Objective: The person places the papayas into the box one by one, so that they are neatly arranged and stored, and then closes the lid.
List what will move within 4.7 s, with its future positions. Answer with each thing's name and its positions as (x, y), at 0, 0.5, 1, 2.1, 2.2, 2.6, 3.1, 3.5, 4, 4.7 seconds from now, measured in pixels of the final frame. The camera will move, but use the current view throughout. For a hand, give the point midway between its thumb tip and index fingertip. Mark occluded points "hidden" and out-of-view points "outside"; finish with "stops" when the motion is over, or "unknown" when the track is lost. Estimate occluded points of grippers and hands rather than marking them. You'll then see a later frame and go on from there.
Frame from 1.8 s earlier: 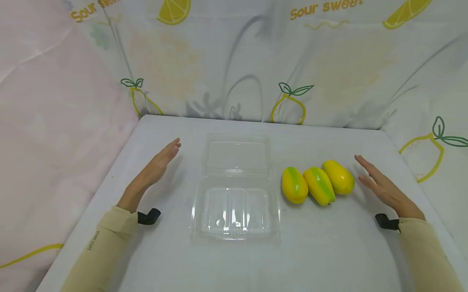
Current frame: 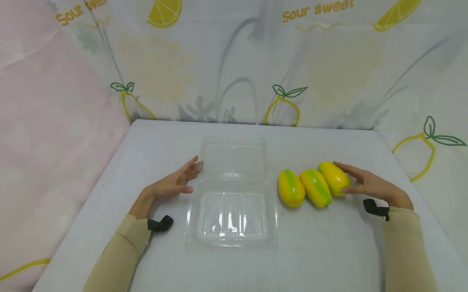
yellow-green papaya: (334, 178) (338, 177) (342, 168) (335, 163) (334, 163) (329, 163) (313, 168) (306, 172) (297, 178) (282, 188)
right hand: (334, 176) (339, 174) (344, 166) (338, 163) (337, 162) (332, 161) (316, 166) (308, 170) (299, 174) (283, 186)

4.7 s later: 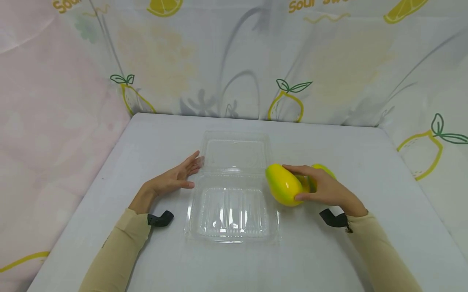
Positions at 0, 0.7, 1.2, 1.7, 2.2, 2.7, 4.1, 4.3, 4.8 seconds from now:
yellow-green papaya: (284, 185) (277, 188) (268, 192) (261, 198) (259, 201) stops
right hand: (286, 183) (279, 186) (268, 190) (259, 197) (256, 202) (256, 205) (260, 200) (264, 196) (288, 179)

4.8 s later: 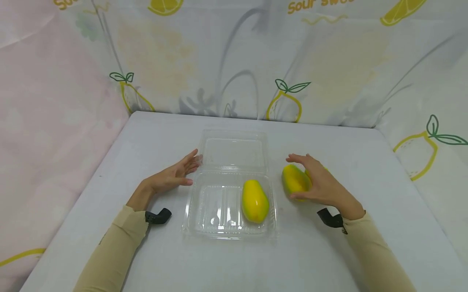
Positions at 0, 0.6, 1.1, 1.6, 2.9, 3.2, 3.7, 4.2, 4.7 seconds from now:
yellow-green papaya: (322, 181) (322, 181) (322, 181) (320, 181) (321, 181) (320, 180) (318, 176) (317, 175) (314, 175)
right hand: (286, 178) (310, 165) (315, 168) (315, 177) (319, 180) (319, 177) (318, 174) (316, 173) (313, 173)

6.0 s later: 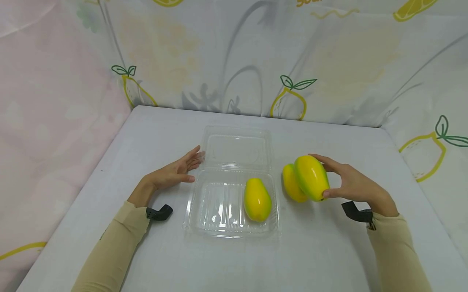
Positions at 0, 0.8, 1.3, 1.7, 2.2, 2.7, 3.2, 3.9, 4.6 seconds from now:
yellow-green papaya: (312, 178) (301, 183) (298, 185) (297, 186) (295, 188) (288, 192) (282, 193) (273, 195) (263, 195)
right hand: (311, 176) (302, 182) (300, 184) (297, 186) (295, 188) (287, 191) (283, 193) (273, 193) (262, 194)

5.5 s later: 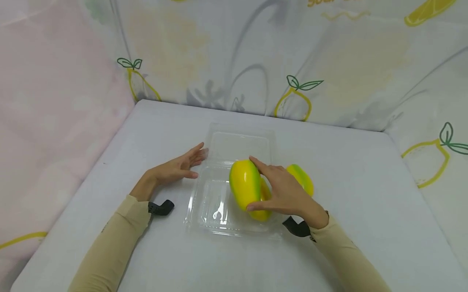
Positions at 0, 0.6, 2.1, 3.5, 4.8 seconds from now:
yellow-green papaya: (246, 186) (243, 189) (239, 204) stops
right hand: (244, 184) (240, 187) (235, 203) (281, 173) (294, 179)

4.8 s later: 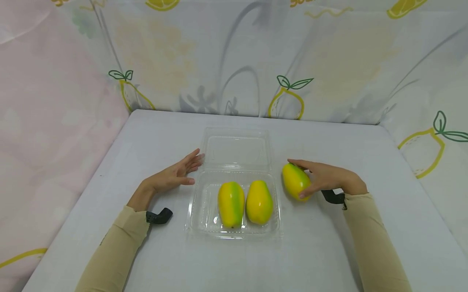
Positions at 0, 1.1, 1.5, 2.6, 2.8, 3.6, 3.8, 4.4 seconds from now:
yellow-green papaya: (297, 182) (296, 179) (293, 178) (273, 187) (270, 191) (260, 196) (255, 197) (227, 200)
right hand: (290, 178) (288, 176) (287, 176) (268, 184) (265, 188) (254, 193) (249, 195) (221, 197)

